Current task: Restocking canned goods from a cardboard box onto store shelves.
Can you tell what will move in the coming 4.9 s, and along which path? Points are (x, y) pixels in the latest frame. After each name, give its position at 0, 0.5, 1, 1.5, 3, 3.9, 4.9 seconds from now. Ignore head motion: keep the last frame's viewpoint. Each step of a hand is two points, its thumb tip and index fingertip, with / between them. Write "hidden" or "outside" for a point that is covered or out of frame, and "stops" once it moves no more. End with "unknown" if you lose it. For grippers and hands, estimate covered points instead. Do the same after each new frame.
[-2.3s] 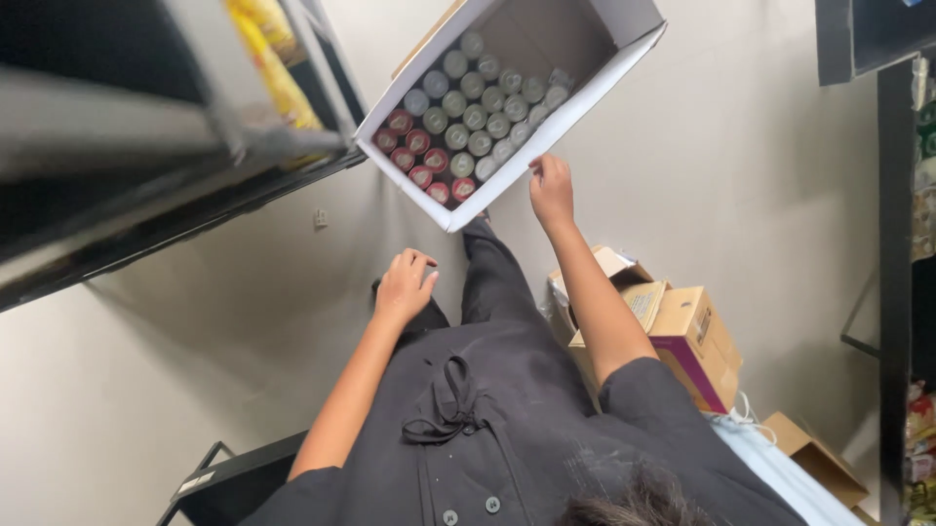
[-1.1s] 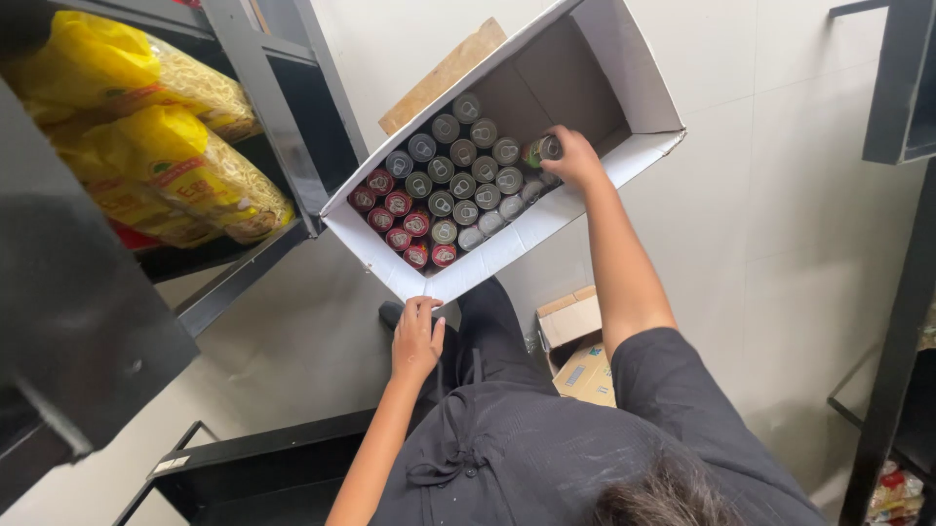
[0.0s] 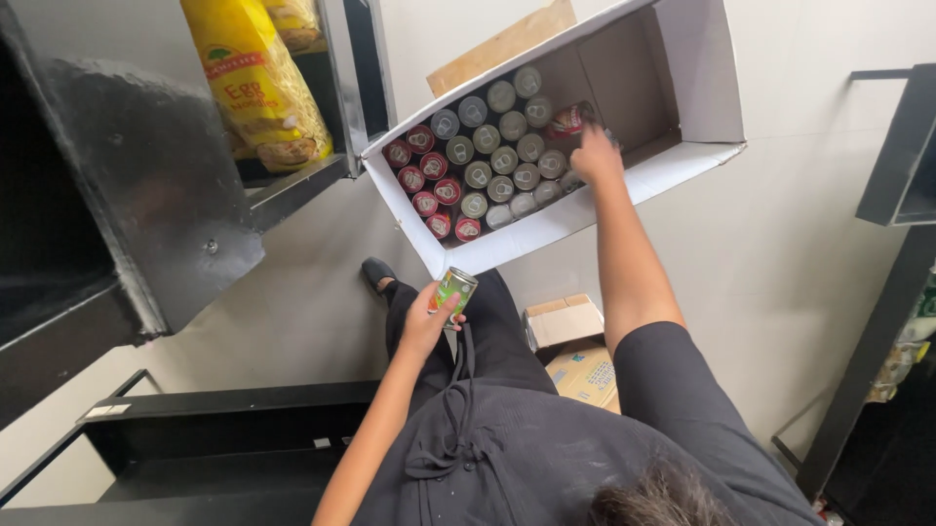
green-label can: (453, 292) (429, 276) (317, 350) (111, 430) outside outside outside
left hand: (456, 293)/(456, 281) (438, 286)/(429, 270) (328, 359)/(318, 334) (133, 447)/(91, 409) outside outside outside
right hand: (580, 151)/(585, 114) (498, 208)/(490, 197) (319, 371)/(320, 360) (70, 486)/(62, 441) outside outside outside

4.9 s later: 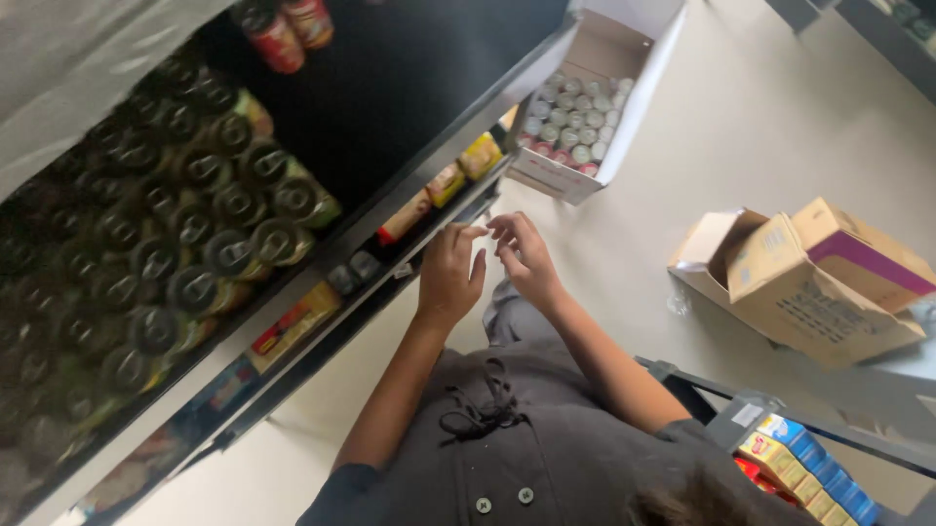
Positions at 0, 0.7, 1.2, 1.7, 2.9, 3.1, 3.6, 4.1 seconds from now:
wrapped multipack of white tuna cans: (611, 118) (611, 118) (611, 118) (611, 118) (612, 106) (614, 100) (631, 80) (630, 108)
left hand: (484, 250)/(481, 230) (592, 206)/(587, 196) (594, 162)/(587, 154) (605, 98)/(601, 78) (627, 94)/(625, 85) (629, 90)/(626, 81) (649, 79)/(647, 57) (649, 106)/(646, 72)
right hand: (501, 245)/(492, 227) (634, 159)/(627, 158) (662, 137)/(654, 137) (657, 108)/(656, 95) (660, 55)/(657, 56) (661, 52)/(658, 54) (669, 44)/(655, 35) (627, 90)/(619, 98)

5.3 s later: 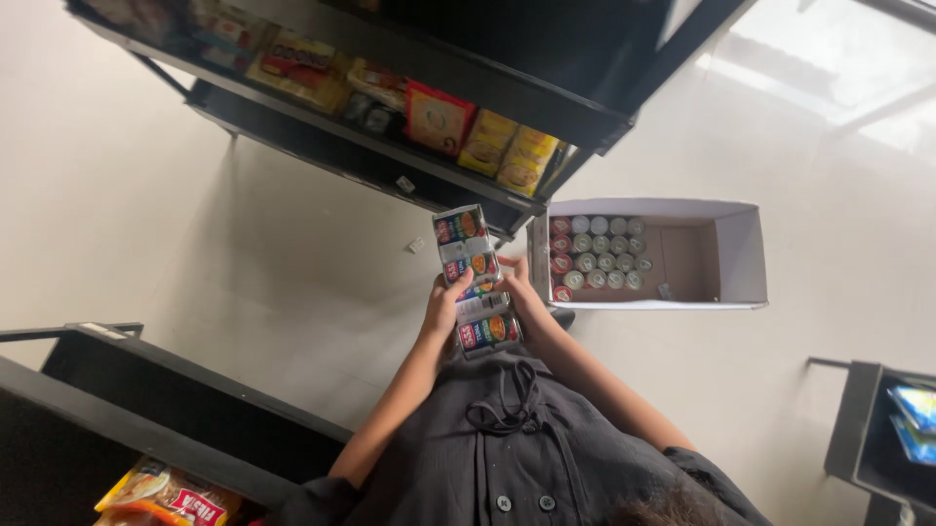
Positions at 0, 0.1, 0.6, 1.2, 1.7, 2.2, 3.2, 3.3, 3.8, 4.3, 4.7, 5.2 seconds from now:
wrapped multipack of white tuna cans: (475, 281) (455, 280) (382, 167) outside outside outside outside outside outside outside outside outside
left hand: (468, 269)/(472, 267) (450, 271)/(446, 266) (403, 182)/(358, 152) outside outside outside outside outside outside (380, 26)/outside (383, 134)/(384, 93) (382, 241)/(403, 230)
right hand: (504, 276)/(500, 261) (481, 280)/(481, 261) (399, 259)/(434, 179) (381, 80)/outside (373, 12)/outside outside outside outside outside outside (365, 97)/(362, 60) (459, 277)/(462, 260)

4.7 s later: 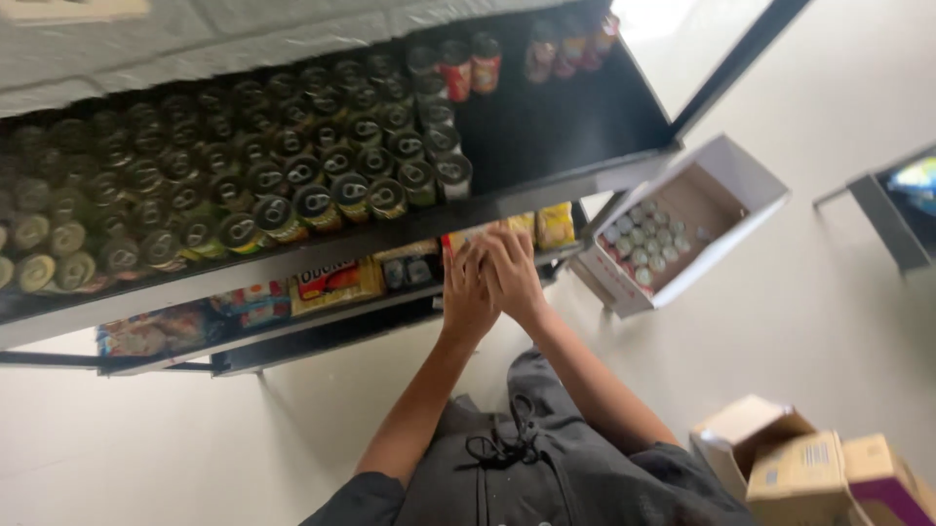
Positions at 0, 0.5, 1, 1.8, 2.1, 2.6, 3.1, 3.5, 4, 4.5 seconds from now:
red-label can: (648, 205) (648, 205) (648, 205) (648, 205) (648, 205) (648, 205) (646, 203) (672, 194) (739, 201) (774, 184)
red-label can: (660, 217) (660, 217) (660, 217) (660, 217) (660, 217) (660, 217) (663, 216) (665, 214) (669, 213) (679, 197)
left hand: (501, 276)/(490, 247) (518, 360)/(530, 338) (626, 348)/(632, 323) (639, 278)/(640, 262) (642, 253)/(640, 243) (657, 226)/(652, 201) (664, 215)/(658, 206) (676, 197)/(663, 189) (690, 215)/(680, 211) (686, 208)/(680, 192)
right hand: (491, 260)/(479, 235) (603, 340)/(594, 325) (717, 351)/(705, 346) (738, 268)/(728, 266) (744, 237)/(738, 229) (735, 244)/(726, 238) (741, 240)/(729, 230) (744, 227)/(731, 216) (735, 207)/(735, 195) (767, 190)/(769, 180)

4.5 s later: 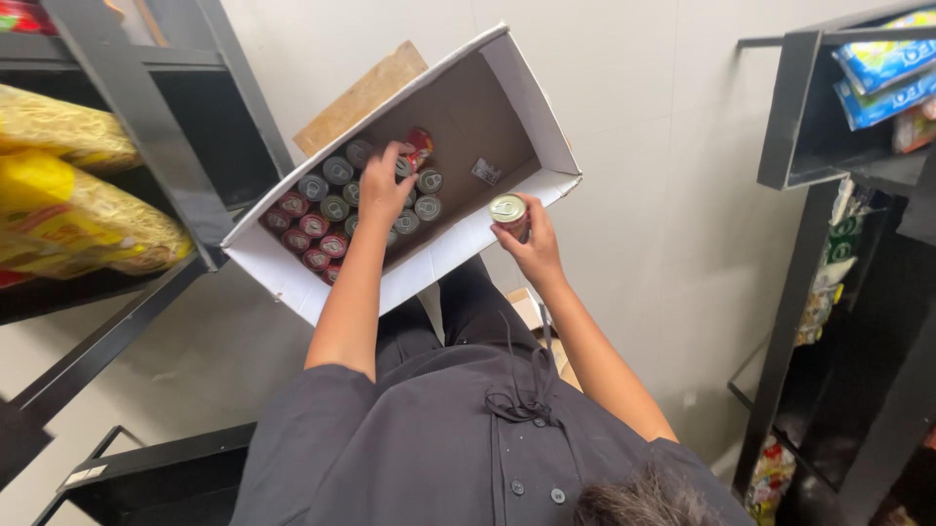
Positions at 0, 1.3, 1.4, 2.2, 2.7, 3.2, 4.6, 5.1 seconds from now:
red-label can: (510, 216) outside outside outside outside outside outside outside
red-label can: (412, 152) outside outside outside outside outside outside outside
left hand: (416, 180)/(406, 151) outside outside outside outside outside outside outside
right hand: (493, 228)/(512, 199) outside outside outside outside outside outside outside

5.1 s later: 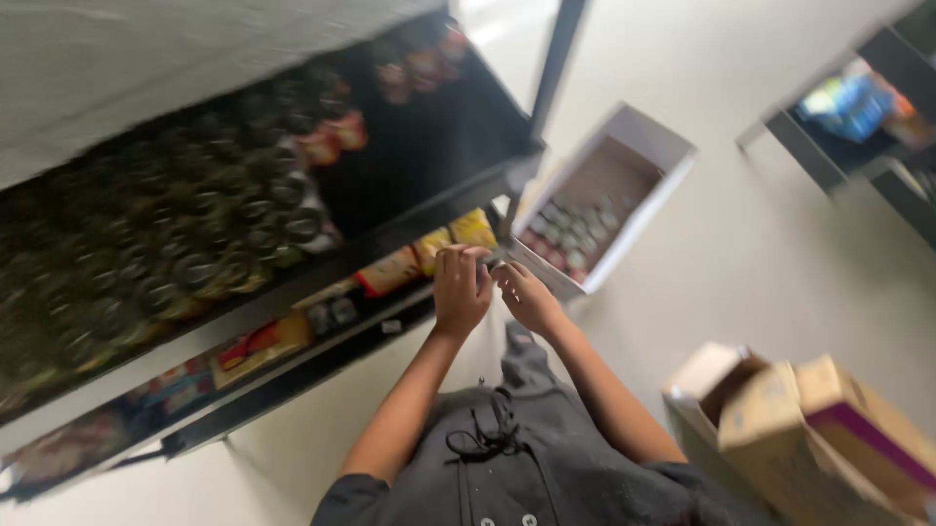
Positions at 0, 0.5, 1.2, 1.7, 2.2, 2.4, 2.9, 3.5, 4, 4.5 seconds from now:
red-label can: (605, 201) (605, 201) (605, 201) (611, 206) (612, 196) (611, 200) (611, 205) (629, 178) (591, 256) (491, 279)
red-label can: (610, 217) (610, 217) (610, 217) (610, 217) (610, 217) (610, 217) (610, 217) (629, 199) (621, 284) (567, 271)
left hand: (480, 268)/(484, 252) (546, 301)/(559, 284) (567, 262)/(569, 250) (568, 259)/(566, 250) (568, 260)/(565, 252) (568, 260)/(565, 252) (567, 261)/(564, 253) (593, 205)/(585, 195) (594, 257)/(590, 264) (480, 264)/(499, 273)
right hand: (507, 289)/(498, 275) (601, 306)/(598, 301) (626, 215)/(617, 189) (616, 231)/(602, 211) (606, 215)/(616, 190) (606, 219)/(615, 194) (611, 218)/(614, 197) (638, 185)/(639, 172) (635, 262)/(630, 238) (590, 259)/(569, 250)

